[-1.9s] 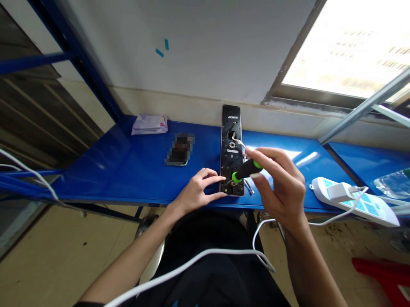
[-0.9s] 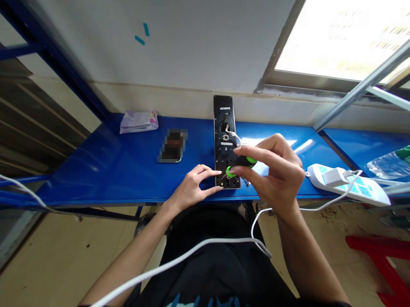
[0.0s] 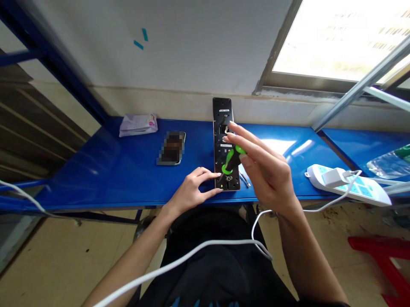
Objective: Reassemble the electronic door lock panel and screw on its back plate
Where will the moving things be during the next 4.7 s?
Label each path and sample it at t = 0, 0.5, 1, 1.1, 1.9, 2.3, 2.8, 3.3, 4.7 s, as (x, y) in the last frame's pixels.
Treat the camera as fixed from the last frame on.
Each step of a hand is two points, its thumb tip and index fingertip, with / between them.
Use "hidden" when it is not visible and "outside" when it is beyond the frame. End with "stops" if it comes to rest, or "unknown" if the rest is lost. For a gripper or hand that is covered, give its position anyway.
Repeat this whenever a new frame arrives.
green and black screwdriver: (231, 161) (233, 167) (239, 162) (237, 161) (232, 162) (234, 162) (235, 164) (285, 138) (277, 118)
small black screw: hidden hidden hidden hidden hidden hidden hidden (257, 152) (241, 144)
left hand: (220, 189)/(221, 176) (219, 189)/(220, 177) (219, 189)/(220, 176) (219, 189)/(220, 176) (220, 189)/(219, 178) (219, 189)/(219, 178) (219, 189)/(219, 179) (247, 156)/(249, 154) (240, 152)/(234, 153)
right hand: (239, 160)/(225, 139) (237, 166)/(230, 147) (232, 163)/(231, 145) (235, 161)/(230, 142) (234, 167)/(225, 147) (234, 167)/(227, 144) (234, 170)/(229, 144) (283, 138)/(295, 122) (271, 129)/(296, 87)

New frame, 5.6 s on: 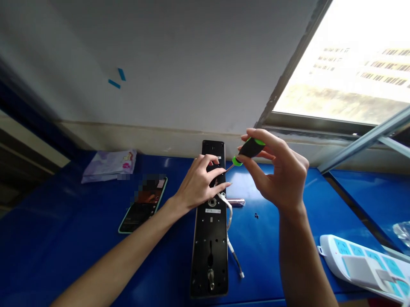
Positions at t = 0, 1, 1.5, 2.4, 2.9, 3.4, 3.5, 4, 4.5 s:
green and black screwdriver: (244, 153) (238, 145) (237, 145) (245, 146) (242, 145) (237, 150) (240, 150) (238, 149) (260, 149)
left hand: (228, 183)/(225, 172) (222, 179)/(221, 158) (224, 184)/(223, 165) (225, 183)/(223, 171) (224, 183)/(222, 172) (224, 183)/(221, 173) (224, 183)/(221, 173) (224, 184)/(221, 174) (225, 180)/(222, 166)
right hand: (244, 158)/(244, 131) (240, 139)/(236, 123) (247, 139)/(236, 116) (248, 140)/(246, 118) (251, 139)/(242, 115) (233, 144)/(233, 127) (233, 141)/(237, 125) (234, 146)/(234, 123) (259, 146)/(268, 123)

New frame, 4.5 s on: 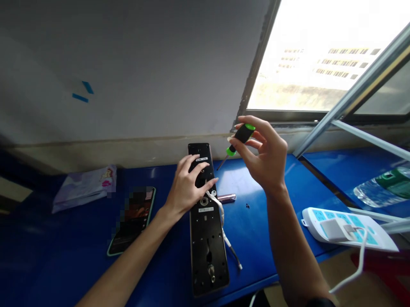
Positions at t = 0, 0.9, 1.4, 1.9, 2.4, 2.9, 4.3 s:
green and black screwdriver: (236, 143) (279, 183) (278, 189) (289, 181) (293, 175) (279, 187) (249, 172)
small black screw: hidden hidden hidden (249, 203) (242, 200) (216, 220) (205, 208)
left hand: (213, 178)/(209, 166) (244, 207)/(243, 209) (244, 211)/(248, 209) (247, 212)/(246, 209) (244, 203)/(244, 203) (216, 219)/(220, 227) (208, 214)/(207, 213)
right hand: (236, 141)/(239, 120) (276, 179)/(281, 167) (274, 185)/(278, 173) (284, 181)/(298, 165) (288, 175)/(323, 153) (277, 180)/(306, 158) (248, 169)/(275, 140)

